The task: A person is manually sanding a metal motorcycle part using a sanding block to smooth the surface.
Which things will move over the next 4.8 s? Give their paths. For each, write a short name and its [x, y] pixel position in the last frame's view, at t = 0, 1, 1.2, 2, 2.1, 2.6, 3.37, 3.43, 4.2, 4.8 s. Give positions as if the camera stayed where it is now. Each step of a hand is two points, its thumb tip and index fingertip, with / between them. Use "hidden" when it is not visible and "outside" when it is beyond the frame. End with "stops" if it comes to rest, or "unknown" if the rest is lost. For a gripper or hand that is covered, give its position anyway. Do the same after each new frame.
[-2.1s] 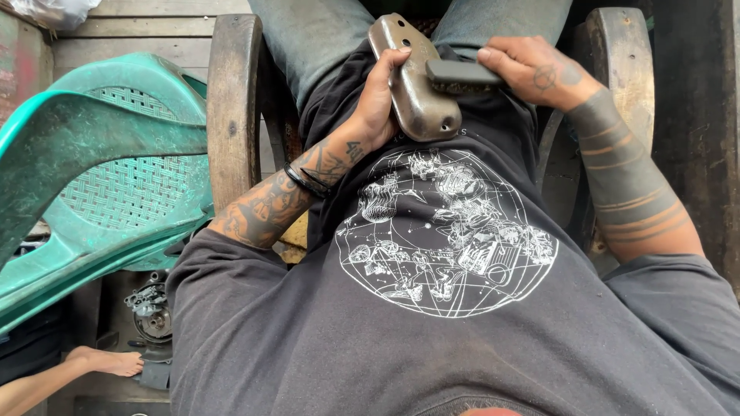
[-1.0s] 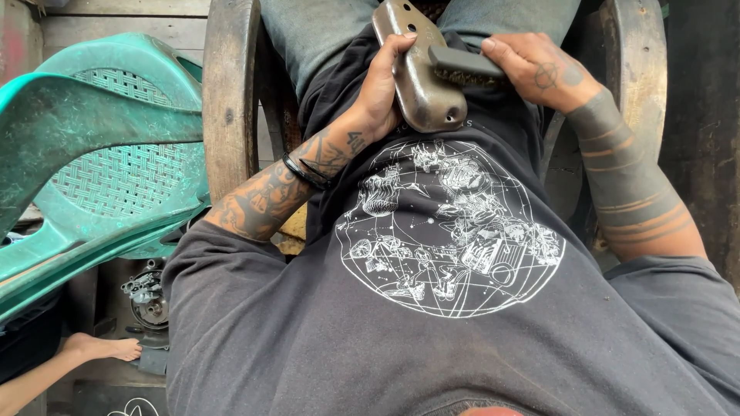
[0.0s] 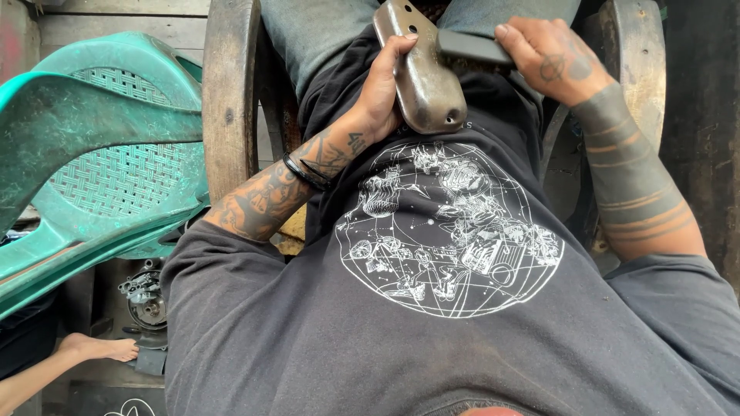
dark gray sanding block brush: [487, 50] [471, 68] [486, 46] [483, 47] [469, 73] [470, 65] [470, 59] [479, 49] [478, 51] [472, 69]
right hand: [499, 27]/[530, 59] [481, 41]/[510, 74] [500, 23]/[528, 55] [498, 26]/[521, 57] [479, 50]/[500, 82] [480, 45]/[505, 72] [486, 39]/[515, 70] [494, 32]/[523, 62] [490, 30]/[507, 71] [484, 48]/[512, 81]

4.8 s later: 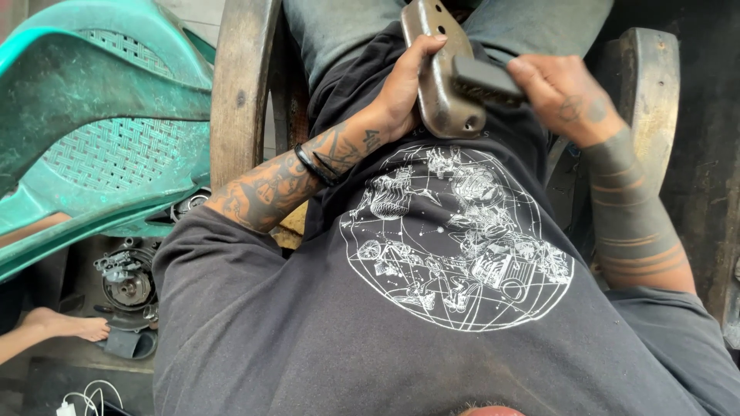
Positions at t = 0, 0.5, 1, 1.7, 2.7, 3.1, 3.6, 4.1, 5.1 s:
dark gray sanding block brush: [497, 81] [506, 63] [513, 62] [511, 59] [511, 59] [511, 62] [499, 77] stops
right hand: [513, 61]/[536, 97] [521, 43]/[546, 83] [529, 42]/[560, 80] [526, 43]/[556, 75] [522, 44]/[550, 74] [525, 43]/[556, 74] [515, 56]/[538, 86] [509, 57]/[538, 90] [516, 56]/[539, 87]

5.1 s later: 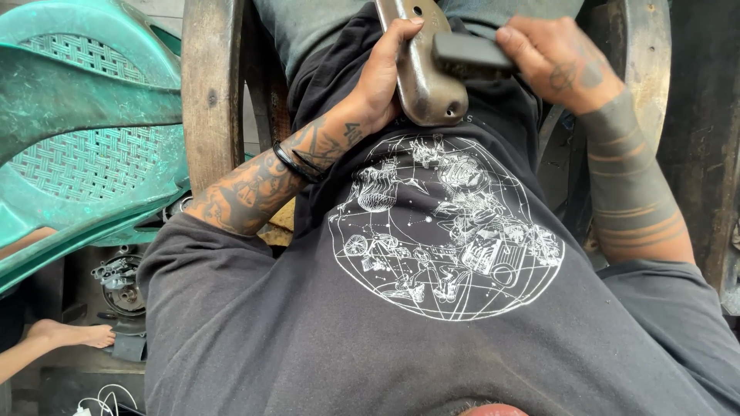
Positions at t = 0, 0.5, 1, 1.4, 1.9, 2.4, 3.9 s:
dark gray sanding block brush: [483, 53] [479, 55] [493, 36] [486, 45] [478, 59] [493, 37] [490, 40]
right hand: [500, 32]/[526, 63] [492, 33]/[524, 66] [509, 17]/[543, 50] [503, 24]/[534, 58] [491, 37]/[523, 70] [508, 16]/[542, 49] [507, 21]/[538, 59]

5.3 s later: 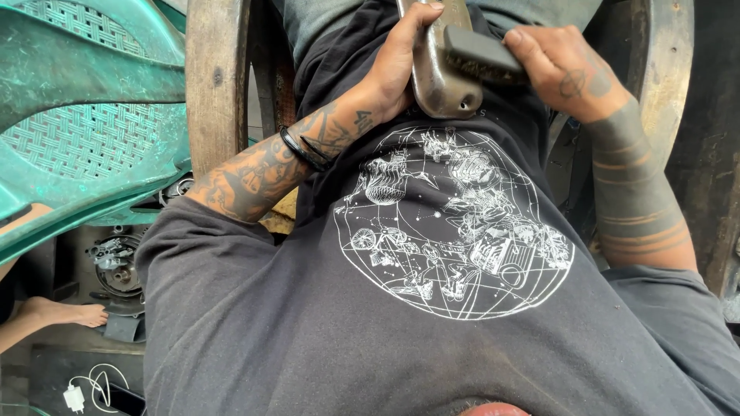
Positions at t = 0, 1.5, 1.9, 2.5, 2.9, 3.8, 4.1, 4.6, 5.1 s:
dark gray sanding block brush: [494, 54] [496, 53] [493, 61] [504, 32] [500, 36] [503, 25] [485, 68] [516, 20] [502, 47]
right hand: [511, 33]/[538, 66] [514, 32]/[539, 67] [509, 40]/[534, 74] [527, 15]/[540, 35] [522, 19]/[518, 32] [524, 13]/[534, 18] [502, 47]/[488, 44] [534, 1]/[571, 34] [520, 26]/[518, 50]

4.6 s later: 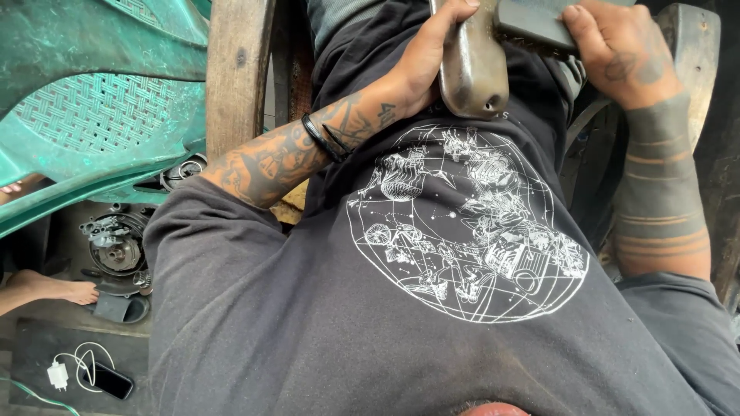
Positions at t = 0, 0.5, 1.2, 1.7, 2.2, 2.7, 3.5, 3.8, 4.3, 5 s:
metal cover with holes: [472, 49] [472, 39] [478, 39] [481, 36] [481, 47] [483, 38] [490, 51] [502, 64] [501, 69] [505, 71]
dark gray sanding block brush: [549, 25] [534, 52] [556, 14] [571, 28] [524, 66] [532, 69] [548, 75] [586, 37] [563, 61] [575, 30]
left hand: [472, 4]/[488, 23] outside/[493, 16] outside/[492, 4] outside/[498, 1] [479, 17]/[490, 19] [469, 4]/[500, 2] outside/[530, 7] outside/[555, 34] [502, 9]/[540, 47] [522, 34]/[538, 70]
right hand: [571, 8]/[604, 44] [556, 31]/[549, 56] [569, 12]/[577, 50] [572, 19]/[576, 24] [536, 58]/[533, 53] unknown

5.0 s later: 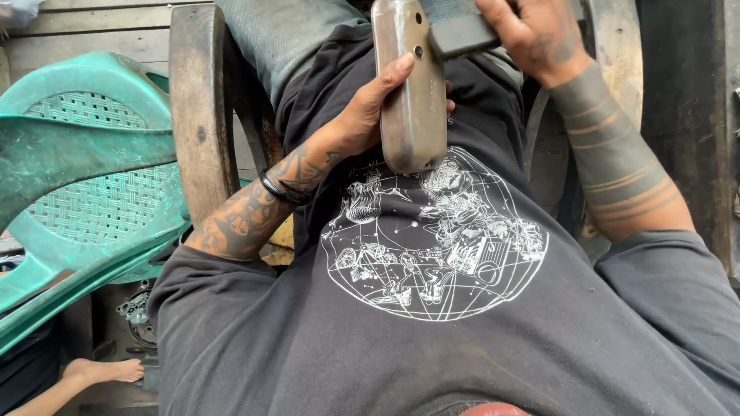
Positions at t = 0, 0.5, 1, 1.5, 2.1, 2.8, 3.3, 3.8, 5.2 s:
dark gray sanding block brush: [478, 32] [472, 47] [470, 56] [465, 70] [464, 80] [463, 82] [463, 69] stops
right hand: [479, 3]/[510, 21] [468, 21]/[482, 33] [467, 27]/[473, 40] [460, 37]/[468, 53] [458, 47]/[466, 60] [458, 47]/[463, 62] [459, 37]/[474, 57] [461, 35]/[482, 57] [461, 41]/[471, 58]

